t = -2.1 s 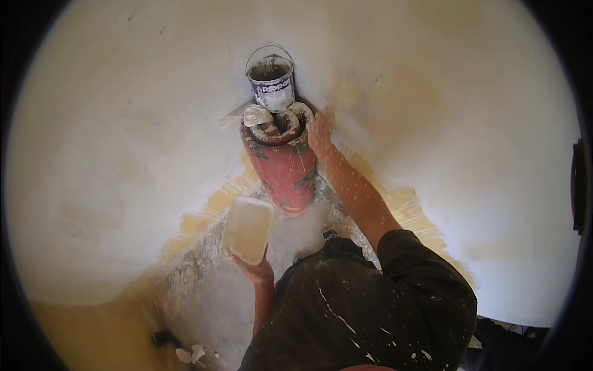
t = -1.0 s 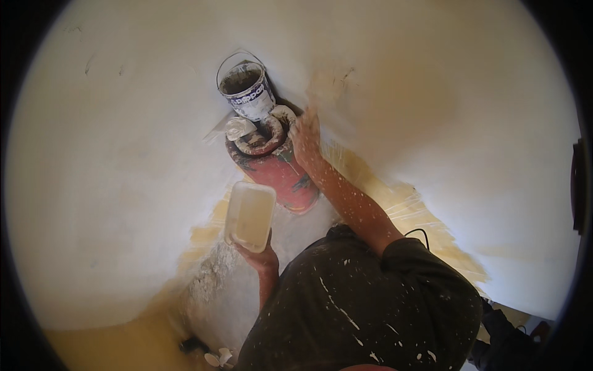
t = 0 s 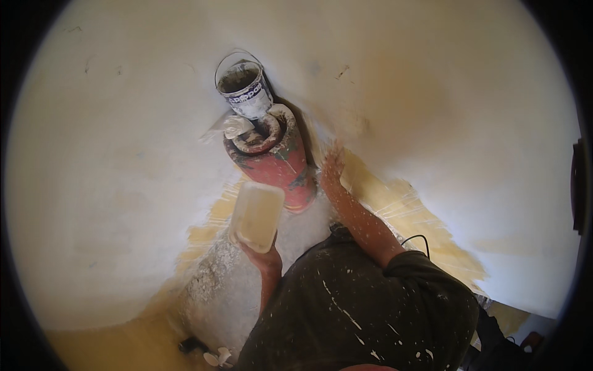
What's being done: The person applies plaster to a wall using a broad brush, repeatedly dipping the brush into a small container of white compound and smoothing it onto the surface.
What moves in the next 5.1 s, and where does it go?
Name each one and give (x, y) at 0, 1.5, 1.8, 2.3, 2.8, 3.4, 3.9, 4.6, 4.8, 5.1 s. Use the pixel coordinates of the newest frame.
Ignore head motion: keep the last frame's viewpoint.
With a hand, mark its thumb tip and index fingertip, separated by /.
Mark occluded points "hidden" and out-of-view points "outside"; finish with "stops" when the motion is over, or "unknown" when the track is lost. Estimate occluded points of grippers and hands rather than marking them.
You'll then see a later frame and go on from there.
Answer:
white rectangular plastic container: (258, 216) (276, 202) (276, 200) (273, 203) (265, 213) (259, 219) (260, 226) (255, 225) (257, 225) (262, 228)
broad paint brush: (348, 130) (345, 97) (350, 118) (366, 115) (384, 42) (287, 157) (263, 232) (249, 233) (254, 222) (272, 170)
left hand: (274, 230)/(243, 223) (291, 218)/(259, 211) (288, 218)/(259, 209) (283, 221)/(254, 214) (276, 230)/(248, 221) (256, 238)/(241, 229) (240, 248)/(240, 235) (243, 247)/(238, 237) (242, 246)/(240, 235) (245, 248)/(246, 237)
right hand: (333, 152)/(333, 144) (321, 132)/(323, 124) (331, 147)/(331, 142) (340, 124)/(342, 128) (354, 81)/(353, 75) (310, 185)/(304, 188) (283, 235)/(283, 224) (266, 240)/(269, 235) (275, 240)/(277, 223) (299, 200)/(305, 180)

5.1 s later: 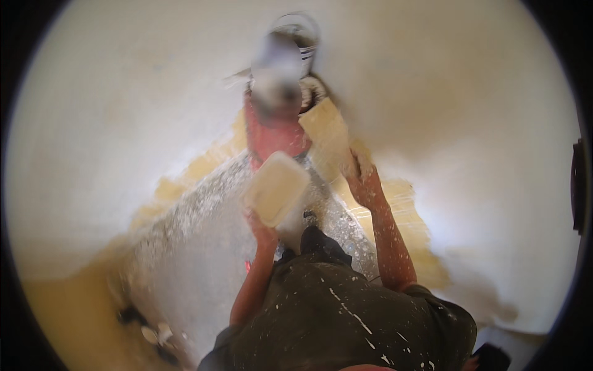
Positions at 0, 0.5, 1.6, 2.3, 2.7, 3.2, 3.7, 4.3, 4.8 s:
white rectangular plastic container: (276, 189) (273, 192) (262, 199) (266, 198) (258, 200) (263, 197) (260, 199) (261, 202) (270, 195)
broad paint brush: (326, 130) (428, 115) (391, 128) (499, 41) (390, 143) (473, 88) (434, 119) (383, 163) (376, 169)
left hand: (253, 208)/(253, 196) (253, 209)/(248, 194) (239, 217)/(236, 203) (249, 218)/(238, 202) (240, 222)/(233, 208) (249, 217)/(239, 200) (241, 218)/(236, 204) (243, 222)/(236, 206) (261, 215)/(246, 198)
right hand: (347, 166)/(353, 150) (417, 135)/(410, 130) (375, 126)/(376, 126) (475, 49)/(464, 44) (376, 146)/(372, 146) (452, 92)/(455, 97) (421, 132)/(413, 128) (367, 158)/(370, 159) (472, 41)/(467, 38)

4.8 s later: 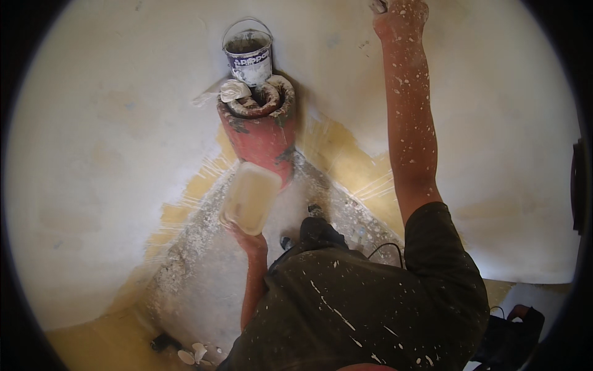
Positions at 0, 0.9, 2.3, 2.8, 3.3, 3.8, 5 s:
white rectangular plastic container: (251, 198) (247, 191) (260, 158) (216, 159) (184, 162) (162, 150) (169, 177)
broad paint brush: (359, 146) (352, 157) (275, 148) (226, 157) (196, 159) (147, 63) (150, 66)
left hand: (247, 218)/(230, 206) (236, 213)/(229, 204) (244, 180)/(237, 175) (203, 180)/(199, 176) (172, 185)/(174, 179) (172, 161)/(152, 166) (177, 185)/(160, 193)
right hand: outside (340, 161)/(336, 163) (291, 142)/(294, 137) (240, 156)/(245, 148) (217, 157)/(214, 148) (161, 79)/(159, 86) (160, 79)/(158, 87)

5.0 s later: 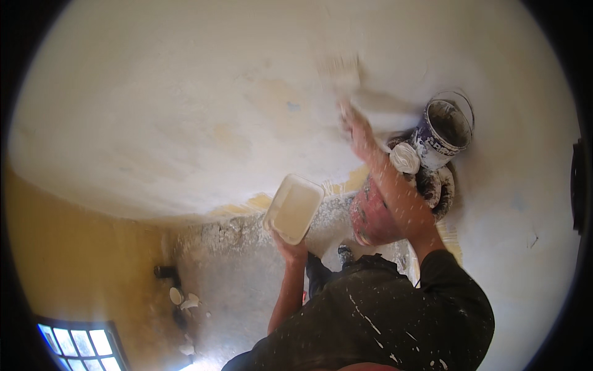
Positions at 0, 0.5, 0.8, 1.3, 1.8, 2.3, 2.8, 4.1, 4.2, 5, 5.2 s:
white rectangular plastic container: (294, 209) (295, 206) (297, 203) (293, 214) (286, 219) (277, 223) (265, 246) (263, 241) stops
broad paint brush: (340, 76) (350, 140) (348, 46) (342, 144) (352, 165) (303, 92) (315, 186) (313, 160) (302, 149) (328, 182) (318, 153)
left hand: (299, 225)/(275, 215) (301, 225)/(275, 214) (305, 222)/(277, 210) (304, 232)/(277, 220) (271, 238)/(268, 225) (262, 242)/(258, 228) (247, 266)/(250, 253) (259, 260)/(249, 249) (254, 260)/(249, 248) (248, 261)/(253, 247) (254, 258)/(251, 246)
right hand: (348, 106)/(337, 106) (346, 149)/(346, 152) (364, 63)/(352, 65) (345, 165)/(339, 165) (346, 169)/(347, 173) (319, 128)/(309, 130) (312, 194)/(309, 197) (306, 168)/(304, 170) (297, 158)/(295, 160) (325, 187)/(324, 190) (316, 161)/(316, 166)

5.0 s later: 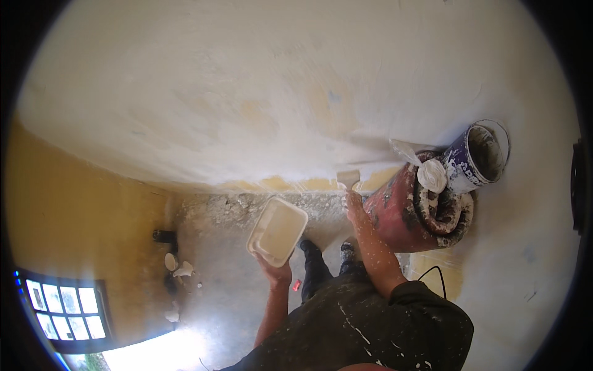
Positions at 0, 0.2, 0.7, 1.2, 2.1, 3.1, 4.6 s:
white rectangular plastic container: (277, 231) (273, 232) (273, 220) (257, 214) (241, 211) (235, 212) (212, 200)
broad paint brush: (348, 180) (346, 151) (319, 82) (315, 162) (292, 156) (281, 149) (205, 104)
left hand: (254, 252)/(261, 237) (260, 250)/(259, 236) (256, 241)/(258, 227) (254, 230)/(245, 221) (240, 224)/(229, 212) (234, 227)/(223, 215) (203, 217)/(200, 205)
right hand: (345, 185)/(342, 187) (342, 158)/(342, 163) (329, 120)/(318, 122) (316, 171)/(314, 175) (293, 167)/(293, 172) (283, 162)/(285, 172) (202, 110)/(203, 112)

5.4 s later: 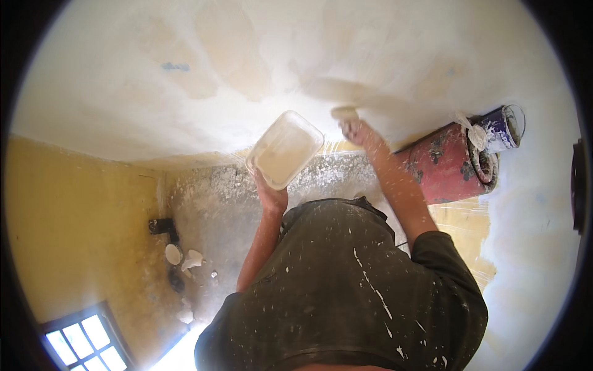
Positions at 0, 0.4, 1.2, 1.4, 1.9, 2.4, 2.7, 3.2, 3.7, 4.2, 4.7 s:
white rectangular plastic container: (285, 149) (279, 152) (270, 179) (273, 176) (277, 175) (273, 169) (278, 171) (273, 173) (278, 169) (266, 173) (262, 168)
broad paint brush: (345, 114) (342, 104) (331, 71) outside (318, 114) outside (326, 42) (313, 87) (302, 15) (289, 108) (269, 13)
left hand: (275, 170)/(265, 154) (264, 169)/(257, 156) (264, 199)/(248, 186) (268, 196)/(252, 183) (265, 191)/(255, 178) (268, 189)/(254, 176) (264, 189)/(257, 177) (269, 193)/(253, 180) (269, 187)/(261, 174) (249, 190)/(246, 179) (238, 191)/(243, 176)
right hand: (345, 117)/(342, 118) outside (334, 83)/(324, 82) (384, 6)/(348, 7) (319, 130)/(312, 133) outside (323, 71)/(314, 72) (316, 94)/(307, 91) (310, 54)/(300, 58) (285, 116)/(286, 115) (272, 58)/(266, 57)

